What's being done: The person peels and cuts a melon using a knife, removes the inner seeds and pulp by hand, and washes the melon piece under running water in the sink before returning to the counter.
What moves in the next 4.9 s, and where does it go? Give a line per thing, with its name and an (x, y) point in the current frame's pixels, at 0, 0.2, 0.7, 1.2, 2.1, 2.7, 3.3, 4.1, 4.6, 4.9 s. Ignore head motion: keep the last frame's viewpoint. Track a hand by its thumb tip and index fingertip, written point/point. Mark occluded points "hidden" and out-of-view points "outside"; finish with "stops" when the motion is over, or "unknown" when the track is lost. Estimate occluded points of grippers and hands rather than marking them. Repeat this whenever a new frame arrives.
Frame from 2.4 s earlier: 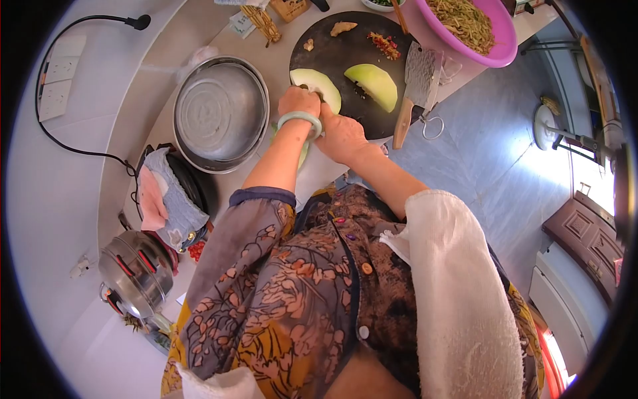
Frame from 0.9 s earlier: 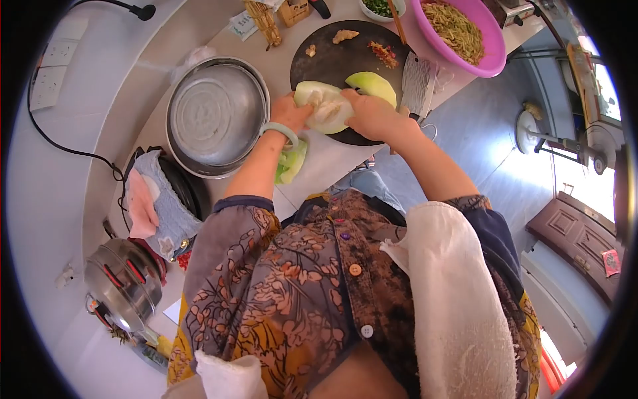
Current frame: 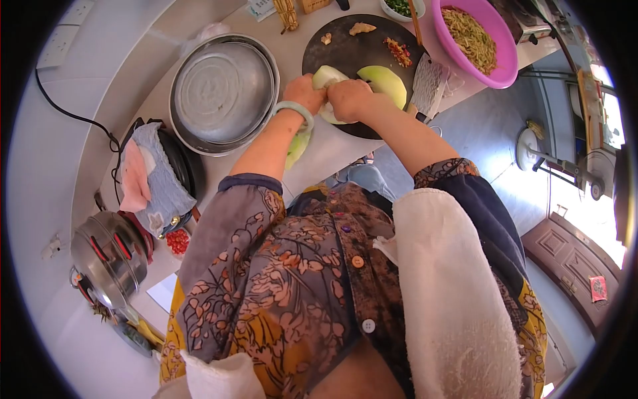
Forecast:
large peeled melon piece: (328, 86) (329, 88) (338, 82) (342, 79) (340, 83) (339, 82) (335, 81) stops
clump of white melon pulp with seeds: hidden hidden hidden hidden (340, 107) (339, 132) (344, 130) (306, 148) (307, 153) (305, 158)
left hand: (323, 89)/(315, 85) (328, 94)/(318, 89) (333, 89)/(324, 91) (327, 82)/(319, 96) (328, 89)/(323, 92) (328, 84)/(323, 87) (325, 90)/(322, 93) (301, 148)/(302, 146) (295, 152)/(299, 154) (297, 156)/(299, 161)
right hand: (341, 110)/(339, 105) (344, 115)/(339, 108) (348, 107)/(347, 104) (341, 109)/(339, 104) (340, 114)/(341, 103) (338, 136)/(339, 120) (341, 131)/(336, 122) (302, 147)/(302, 139) (295, 152)/(298, 146) (296, 152)/(297, 153)

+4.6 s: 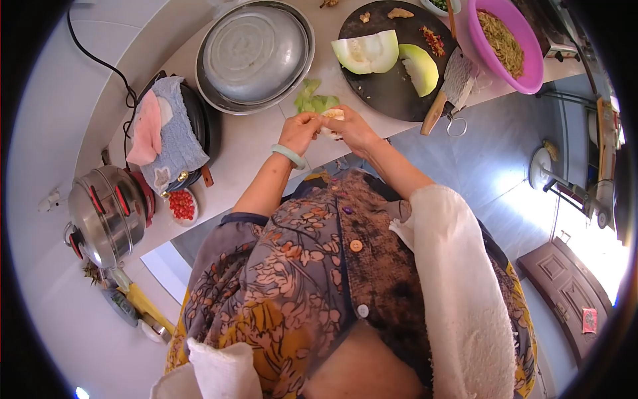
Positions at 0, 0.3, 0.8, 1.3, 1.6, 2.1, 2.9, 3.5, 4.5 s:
clump of white melon pulp with seeds: (333, 122) (330, 127) (329, 127) (328, 124) (324, 120) (318, 118) stops
left hand: (322, 119)/(325, 122) (323, 123)/(324, 129) (327, 127)/(323, 125) (319, 124)/(317, 122) (317, 124)/(315, 120) (305, 125)/(304, 119) (306, 120)/(305, 118) (316, 111)/(313, 103) (322, 113)/(320, 107)
right hand: (322, 118)/(324, 115) (322, 119)/(322, 121) (331, 108)/(325, 122) (339, 100)/(329, 119) (336, 109)/(329, 119) (335, 114)/(335, 111) (332, 115)/(329, 100) (323, 109)/(320, 106) (322, 110)/(322, 111)

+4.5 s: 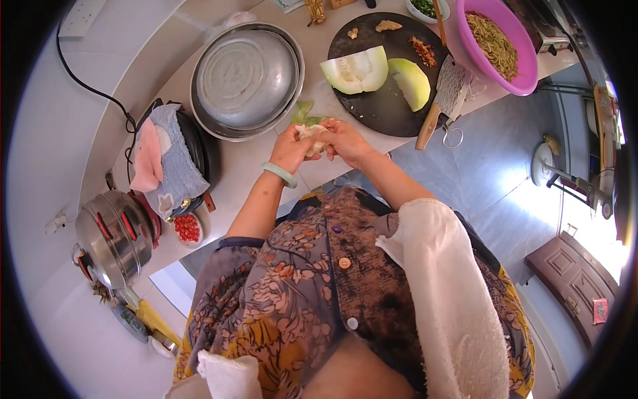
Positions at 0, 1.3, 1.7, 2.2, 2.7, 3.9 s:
left hand: (314, 136)/(313, 130) (309, 133)/(311, 127) (304, 140)/(295, 127) (301, 147)/(294, 138) (311, 137)/(316, 129) (314, 127)/(314, 124)
right hand: (314, 133)/(315, 133) (318, 130)/(314, 130) (320, 139)/(322, 126) (321, 131)/(320, 115) (331, 116)/(325, 122) (330, 127)/(327, 122)

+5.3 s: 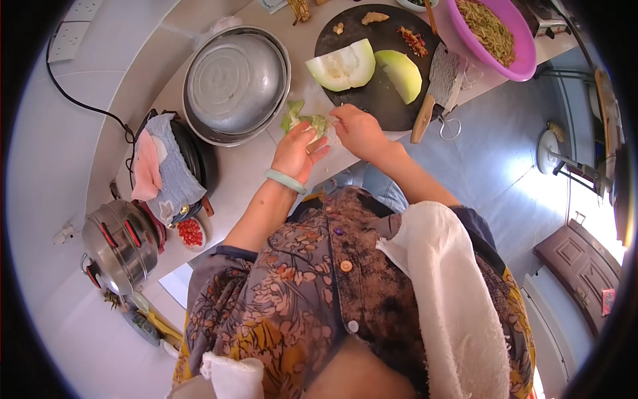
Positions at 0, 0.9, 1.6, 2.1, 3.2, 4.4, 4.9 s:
large peeled melon piece: (344, 67) (352, 67) (330, 79) (326, 85) (317, 123) (309, 162) (308, 151)
left hand: (311, 128)/(312, 121) (338, 72)/(329, 64) (311, 85)/(295, 72) (310, 96)/(293, 76) (300, 125)/(288, 108) (287, 167)/(279, 152) (289, 159)/(283, 148)
right hand: (338, 122)/(334, 114) (363, 90)/(356, 73) (339, 93)/(356, 72) (335, 89)/(339, 88) (326, 109)/(334, 100) (330, 121)/(328, 108) (317, 154)/(318, 131)

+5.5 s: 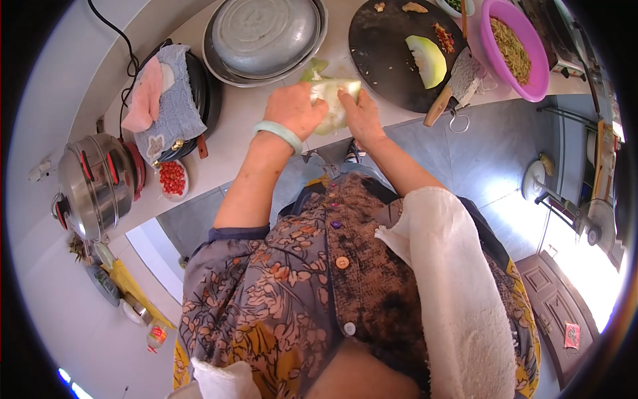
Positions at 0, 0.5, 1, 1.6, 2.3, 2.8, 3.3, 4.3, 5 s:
large peeled melon piece: (332, 103) (336, 102) (339, 101) (340, 100) (342, 98) (343, 102) (340, 107) (341, 111) (352, 111)
left hand: (320, 104)/(310, 95) (325, 100)/(313, 92) (328, 95)/(316, 92) (326, 88)/(315, 83) (334, 94)/(323, 85) (334, 95)/(324, 87) (321, 101)/(315, 90) (325, 117)/(325, 95) (341, 120)/(329, 97)
right hand: (340, 93)/(343, 94) (350, 103)/(354, 71) (349, 95)/(352, 79) (340, 98)/(350, 83) (341, 93)/(341, 97) (348, 88)/(355, 81) (361, 68)/(361, 73) (351, 104)/(351, 82) (364, 111)/(369, 84)

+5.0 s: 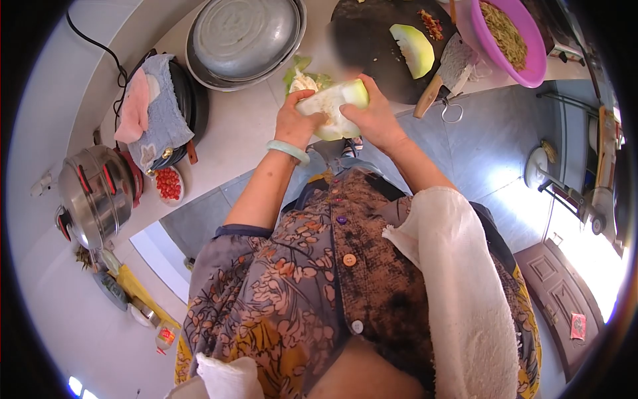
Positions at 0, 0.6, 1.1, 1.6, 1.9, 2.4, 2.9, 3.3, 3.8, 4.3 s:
left hand: (324, 118)/(311, 95) (324, 100)/(318, 95) (329, 109)/(319, 87) (324, 102)/(313, 84) (322, 97)/(311, 89) (333, 110)/(325, 91) (336, 103)/(330, 94) (327, 92)/(326, 98) (331, 104)/(313, 84) (330, 100)/(318, 88)
right hand: (344, 107)/(349, 78) (347, 109)/(355, 81) (347, 102)/(355, 79) (349, 102)/(355, 80) (345, 104)/(351, 84) (347, 103)/(358, 79) (344, 108)/(358, 80) (344, 113)/(355, 83) (352, 105)/(364, 76) (349, 107)/(363, 77)

